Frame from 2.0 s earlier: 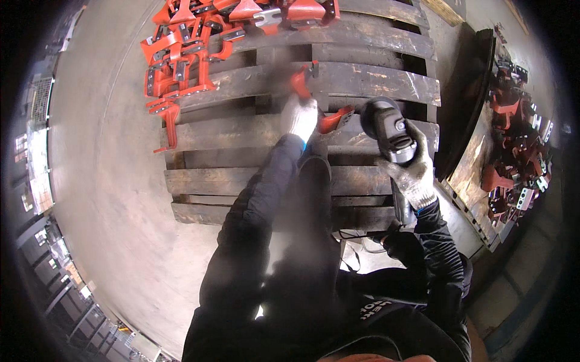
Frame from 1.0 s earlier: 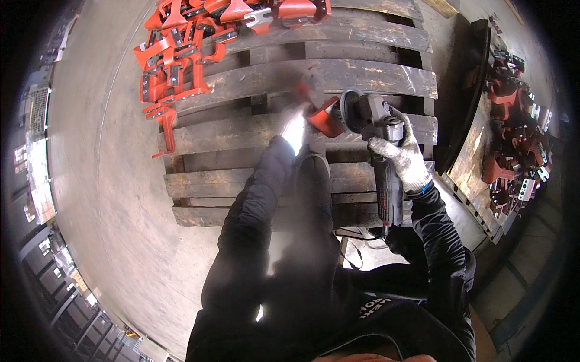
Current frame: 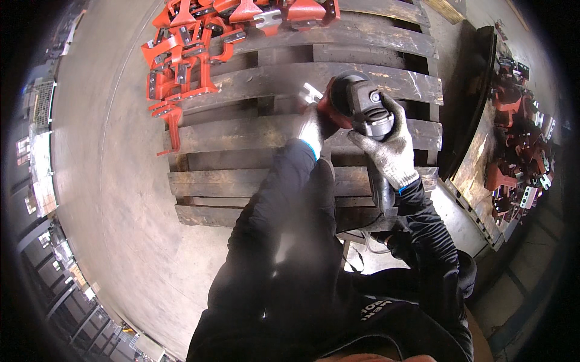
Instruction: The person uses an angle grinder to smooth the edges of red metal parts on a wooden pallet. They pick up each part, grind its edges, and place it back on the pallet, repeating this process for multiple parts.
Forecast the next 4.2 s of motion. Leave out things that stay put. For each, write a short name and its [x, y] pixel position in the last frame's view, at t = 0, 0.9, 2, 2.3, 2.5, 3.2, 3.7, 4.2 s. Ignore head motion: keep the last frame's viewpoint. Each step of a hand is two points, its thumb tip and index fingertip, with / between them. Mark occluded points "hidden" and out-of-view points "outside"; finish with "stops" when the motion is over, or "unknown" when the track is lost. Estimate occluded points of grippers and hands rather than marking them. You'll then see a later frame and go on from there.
black angle grinder: [372, 127] [388, 151] [408, 141] [390, 127] [384, 130] [388, 156] [375, 156] [385, 148]
red metal bracket: [324, 105] [319, 103] [348, 99] [352, 105] [357, 112] stops
left hand: [317, 102]/[328, 102] [296, 96]/[308, 95] [343, 113]/[335, 98] [341, 115]/[334, 98] [346, 114]/[343, 106] [340, 121]/[334, 108] [333, 121]/[330, 111] [332, 121]/[330, 112]
right hand: [353, 136]/[380, 97] [370, 159]/[395, 124] [394, 143]/[416, 119] [370, 124]/[385, 97] [363, 109]/[366, 90] [383, 153]/[372, 141] [363, 167]/[382, 139] [371, 154]/[392, 127]

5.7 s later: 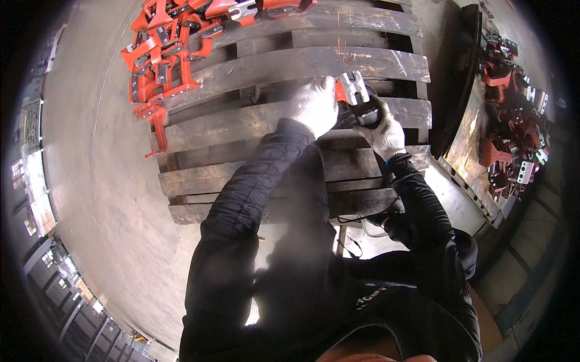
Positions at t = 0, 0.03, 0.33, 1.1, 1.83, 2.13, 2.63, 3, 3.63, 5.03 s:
black angle grinder: [369, 120] [369, 120] [367, 111] [357, 102] [414, 129] [465, 177] [469, 191] [477, 193] [451, 165] [418, 131]
red metal bracket: [348, 90] [347, 89] [348, 90] [343, 89] [329, 97] [323, 93] [508, 84] hidden hidden hidden
red metal bracket: [140, 52] [140, 52] [140, 52] [140, 52] [140, 52] [140, 52] [140, 52] [140, 52] [140, 52] [133, 38]
left hand: [330, 99]/[326, 87] [330, 99]/[326, 87] [331, 99]/[327, 86] [330, 101]/[326, 87] [322, 105]/[311, 83] [316, 99]/[306, 78] [516, 86]/[512, 49] unknown
right hand: [355, 129]/[371, 100] [355, 128]/[372, 99] [351, 118]/[367, 89] [343, 106]/[359, 79] [400, 131]/[424, 107] [467, 166]/[478, 151] [479, 183]/[479, 171] [488, 189]/[491, 170] [454, 159]/[464, 143] [418, 130]/[429, 115]

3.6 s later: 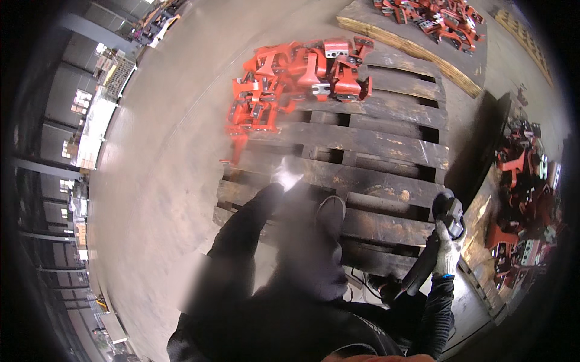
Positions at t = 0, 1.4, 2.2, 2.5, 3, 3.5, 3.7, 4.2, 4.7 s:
black angle grinder: [442, 231] [422, 203] [425, 213] [417, 204] [413, 228] [416, 207] [417, 218] [418, 221] [415, 197]
red metal bracket: [246, 88] [248, 77] [381, 173] [383, 176] [382, 172] [388, 174] [390, 175] [392, 175] [385, 175]
left hand: [301, 171]/[292, 157] [241, 87]/[238, 80] [380, 180]/[380, 169] [376, 184]/[377, 167] [375, 172]/[379, 170] [381, 185]/[382, 168] [381, 184]/[382, 168] [385, 182]/[385, 170] [382, 184]/[379, 169]
right hand: [443, 223]/[459, 216] [421, 200]/[436, 192] [418, 203]/[437, 194] [414, 191]/[420, 179] [408, 225]/[409, 211] [401, 202]/[424, 179] [401, 213]/[422, 188] [403, 216]/[426, 193] [400, 188]/[420, 169]

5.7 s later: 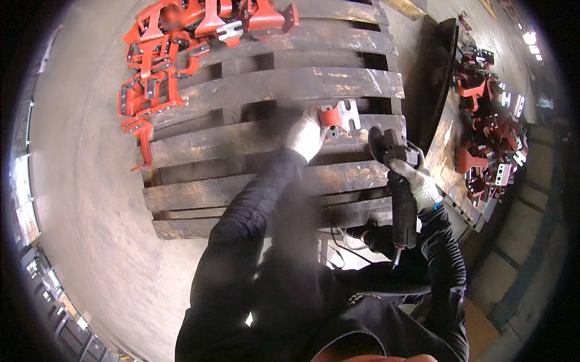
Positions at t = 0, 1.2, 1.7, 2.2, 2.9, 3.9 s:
black angle grinder: [399, 174] [377, 148] [352, 129] [350, 130] [353, 127] [356, 147]
red metal bracket: [335, 118] [320, 138] [334, 149] [337, 150] [328, 142] [294, 112]
left hand: [325, 126]/[318, 106] [311, 129]/[317, 133] [321, 145]/[330, 141] [321, 136]/[331, 137] [313, 140]/[323, 133] [287, 104]/[283, 107]
right hand: [394, 175]/[396, 155] [362, 145]/[380, 117] [342, 149]/[357, 113] [342, 152]/[353, 119] [350, 150]/[358, 119] [341, 163]/[363, 122]

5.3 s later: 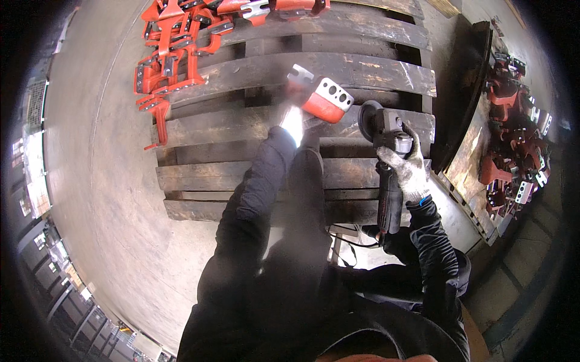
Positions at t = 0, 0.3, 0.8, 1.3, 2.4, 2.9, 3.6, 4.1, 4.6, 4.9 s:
black angle grinder: [390, 158] [373, 123] [360, 118] [376, 134] [406, 140] [394, 127] [391, 143] [384, 170] [377, 155] [386, 147]
red metal bracket: [319, 97] [321, 95] [316, 99] [315, 93] [316, 96] [352, 108] [357, 110] [358, 108] stops
left hand: [306, 97]/[311, 93] [324, 97]/[328, 98] [312, 98]/[326, 100] [299, 91]/[311, 90] [307, 89]/[300, 86] [341, 118]/[333, 103] [345, 117]/[336, 103] stops
right hand: [381, 150]/[400, 125] [353, 134]/[382, 96] [341, 133]/[367, 91] [360, 144]/[386, 108] [391, 142]/[415, 115] [373, 124]/[390, 97] [377, 127]/[375, 114] [375, 159]/[394, 142] [364, 163]/[385, 136] [370, 151]/[394, 126]

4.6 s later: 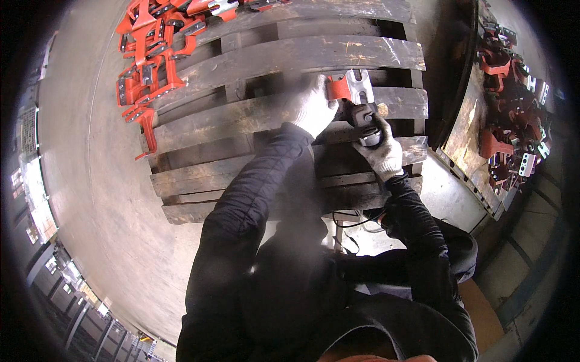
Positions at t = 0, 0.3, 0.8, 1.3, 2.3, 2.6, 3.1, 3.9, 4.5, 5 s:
black angle grinder: [369, 136] [377, 127] [367, 112] [366, 135] [368, 108] [364, 91] [370, 120] [454, 187] [465, 183] [443, 164]
red metal bracket: [347, 89] [347, 88] [349, 90] [348, 88] [348, 90] [346, 89] [344, 89] [411, 53] hidden hidden
left hand: [333, 100]/[320, 82] [331, 98]/[321, 85] [332, 99]/[324, 84] [334, 99]/[324, 83] [332, 99]/[323, 85] [332, 100]/[323, 84] [329, 98]/[321, 84] [411, 60]/[403, 26] unknown
right hand: [356, 146]/[376, 116] [361, 133]/[384, 105] [339, 108]/[358, 82] [353, 147]/[372, 112] [350, 113]/[370, 83] [347, 97]/[364, 71] [358, 129]/[377, 97] [454, 184]/[465, 159] [466, 180]/[477, 154] [443, 161]/[463, 133]

